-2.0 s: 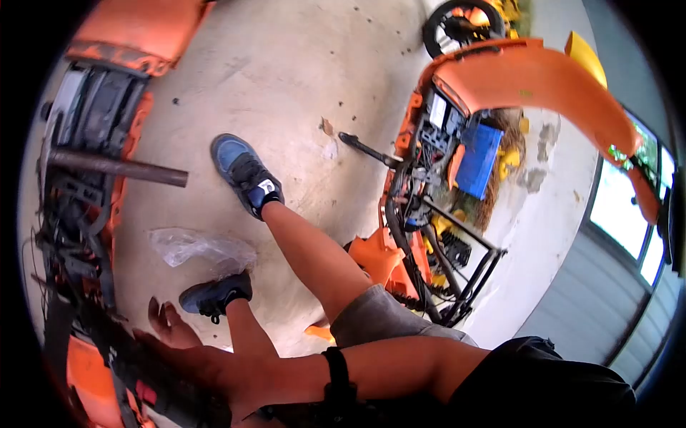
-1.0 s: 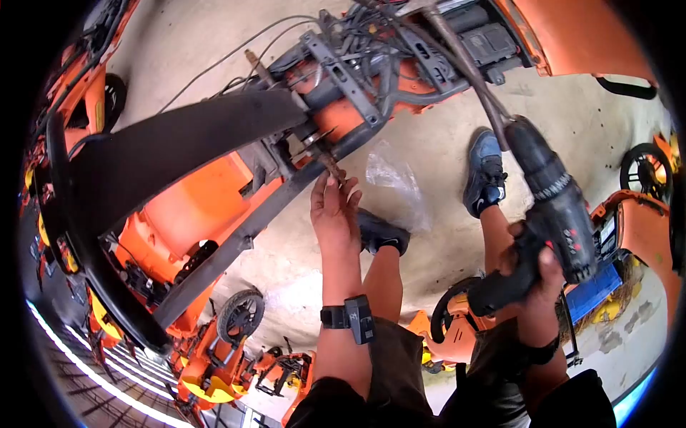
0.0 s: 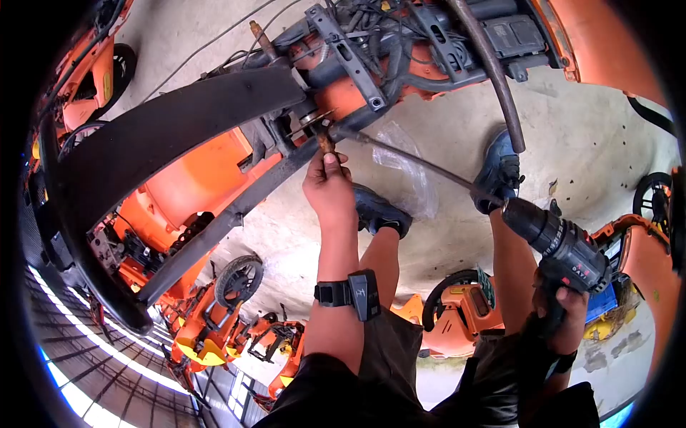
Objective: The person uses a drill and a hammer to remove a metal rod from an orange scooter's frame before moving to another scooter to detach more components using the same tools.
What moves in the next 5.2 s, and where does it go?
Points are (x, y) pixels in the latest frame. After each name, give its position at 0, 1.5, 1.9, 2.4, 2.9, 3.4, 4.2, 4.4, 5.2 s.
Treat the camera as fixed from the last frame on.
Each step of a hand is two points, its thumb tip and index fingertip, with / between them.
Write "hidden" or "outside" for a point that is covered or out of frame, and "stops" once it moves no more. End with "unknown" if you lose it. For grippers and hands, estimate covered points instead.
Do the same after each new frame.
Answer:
black cordless drill with long bit: (563, 251) (597, 109) (585, 143) (578, 171) (599, 188) (593, 214) (516, 218) (470, 212) (450, 203)
left hand: (329, 151)/(337, 144) (328, 150)/(339, 148) (330, 153)/(336, 150) (327, 138)/(364, 121) (313, 128)/(340, 106) (332, 131)/(339, 128) (332, 148)/(342, 146) (319, 149)/(330, 147) (310, 126)/(322, 131)
right hand: (565, 283)/(550, 268) (637, 128)/(592, 98) (632, 181)/(591, 159) (608, 208)/(576, 193) (605, 248)/(566, 222) (604, 263)/(568, 240) (503, 264)/(498, 225) (450, 250)/(443, 234) (439, 232)/(454, 182)

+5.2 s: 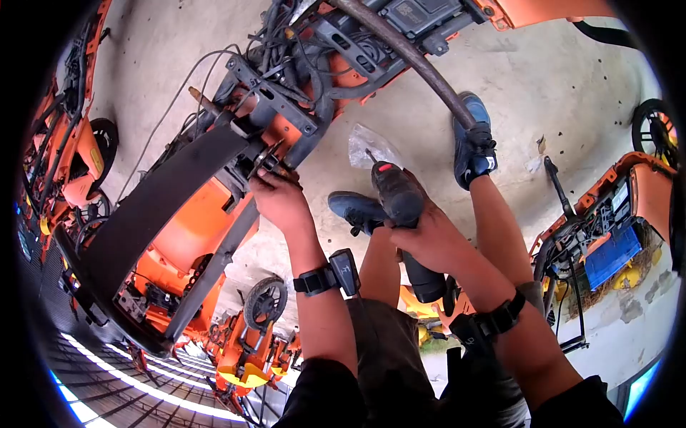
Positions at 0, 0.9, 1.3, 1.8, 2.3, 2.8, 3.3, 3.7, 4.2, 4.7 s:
black cordless drill with long bit: (401, 201) (442, 253) (546, 380) (281, 183) (263, 141) (251, 110) stops
metal-handled hammer: (407, 51) (407, 51) (407, 51) (407, 51) (407, 51) (394, 21) (383, 66) (340, 247) (351, 262) (339, 215)
left hand: (263, 164)/(277, 164) (329, 222)/(340, 214) (354, 222)/(365, 218) (316, 211)/(324, 205) (275, 222)/(284, 220) (293, 230)/(295, 234) (310, 219)/(318, 215) (322, 245)/(336, 225) (345, 225)/(358, 228) (299, 234)/(307, 242)
right hand: (396, 232)/(410, 176) (443, 320)/(449, 219) (446, 316)/(465, 211) (332, 218)/(309, 133) (338, 113)/(261, 80) (406, 69)/(446, 69) (364, 207)/(377, 197) (369, 310)/(365, 281) (353, 291)/(331, 254) (292, 226)/(321, 230)

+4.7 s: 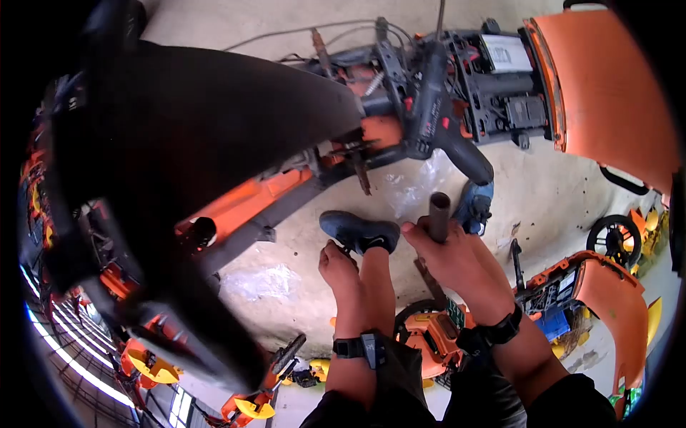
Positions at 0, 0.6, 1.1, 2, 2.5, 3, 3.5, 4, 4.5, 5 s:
metal-handled hammer: (436, 235) (411, 263) (389, 284) (414, 249) (431, 264) (392, 252) (399, 269) (398, 290) (427, 254) (431, 274)
right hand: (404, 230)/(414, 243) (371, 261)/(380, 269) (361, 279)/(376, 287) (396, 253)/(412, 258) (404, 245)/(404, 249) (377, 259)/(384, 265) (381, 265)/(390, 269) (373, 279)/(386, 285) (442, 274)/(432, 273) (401, 263)/(405, 264)

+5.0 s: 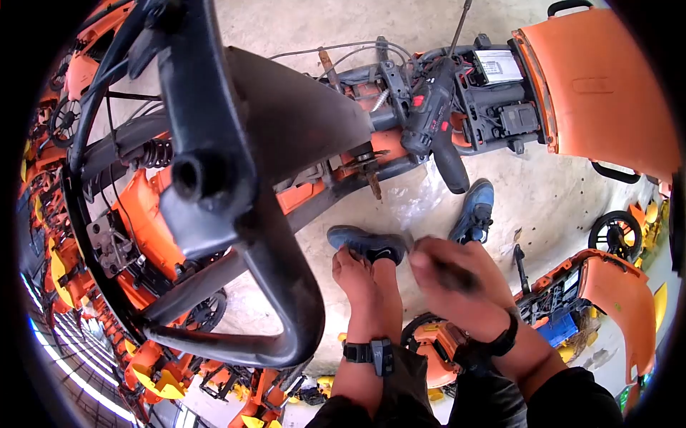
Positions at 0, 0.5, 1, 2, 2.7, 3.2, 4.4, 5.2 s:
metal-handled hammer: (439, 267) (392, 276) (413, 257) (423, 276) (420, 276) (415, 285) (390, 420) (412, 397)
left hand: (343, 245)/(352, 255) (339, 243)/(348, 253) (334, 245)/(344, 257) (349, 248)/(343, 249) (328, 248)/(339, 255) (329, 246)/(340, 253) (359, 293)/(366, 314) (83, 265)/(107, 268)
right hand: (411, 257)/(414, 259) (388, 270)/(394, 277) (397, 252)/(409, 262) (446, 264)/(432, 282) (392, 262)/(402, 276) (393, 282)/(407, 288) outside/(385, 405) (415, 395)/(409, 407)

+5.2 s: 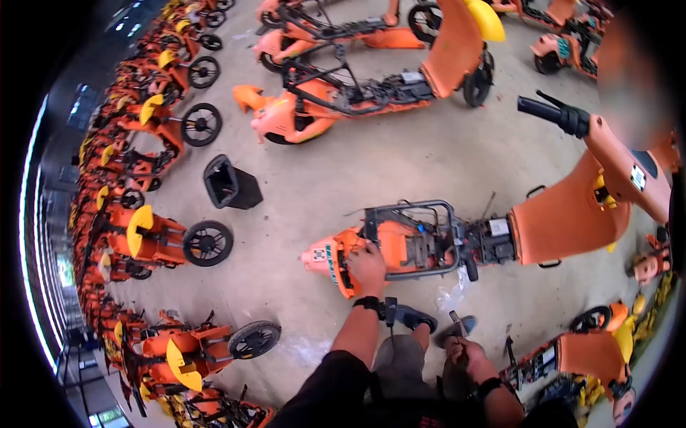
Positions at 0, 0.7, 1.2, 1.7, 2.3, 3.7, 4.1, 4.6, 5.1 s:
metal-handled hammer: (459, 334) (451, 365) (443, 337) (441, 304) (439, 347) (504, 266) (496, 269) stops
rusty metal axle rod: (442, 248) (442, 248) (442, 248) (442, 248) (442, 248) (442, 248) (435, 234) (428, 219) (429, 221)
left hand: (369, 240)/(362, 249) (370, 239)/(365, 246) (368, 222)/(367, 237) (368, 222)/(367, 238) (367, 221)/(366, 236) (362, 261)/(361, 263) (448, 273)/(431, 274) (441, 256)/(425, 259) (442, 254)/(431, 255)
right hand: (459, 334)/(457, 339) (452, 361)/(452, 364) (445, 338)/(439, 340) (442, 297)/(440, 297) (442, 338)/(443, 338) (500, 260)/(506, 263) (453, 206)/(456, 204) (428, 219)/(434, 215) (430, 226)/(432, 224)

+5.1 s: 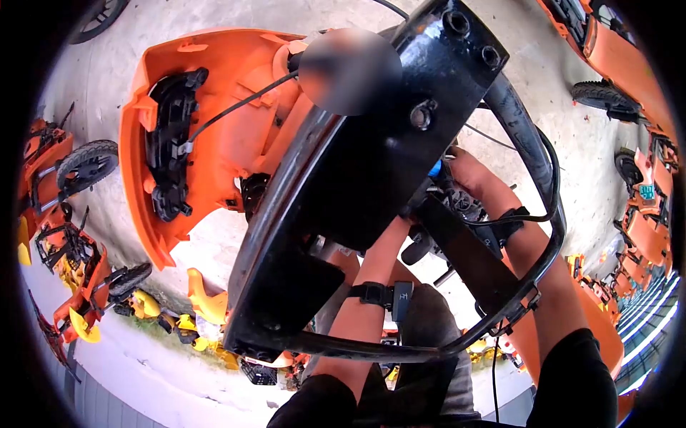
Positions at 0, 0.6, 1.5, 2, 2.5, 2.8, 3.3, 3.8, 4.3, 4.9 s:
rusty metal axle rod: (447, 156) (462, 141) (465, 138) (539, 219) (570, 268) hidden hidden hidden hidden hidden
left hand: (410, 211)/(390, 192) (401, 216)/(390, 205) (412, 215)/(398, 205) (411, 223)/(400, 213) (346, 281)/(336, 275) (244, 387)/(240, 378) outside/(214, 419) (156, 395)/(155, 384) (108, 340)/(110, 333) unknown
right hand: (435, 159)/(435, 152) (444, 140)/(447, 138) (451, 144)/(455, 155) (466, 116)/(466, 123) (544, 238)/(541, 240) (505, 302)/(511, 295) (483, 348)/(487, 340) (351, 414)/(361, 401) (268, 349)/(282, 342) (238, 368)/(251, 361)

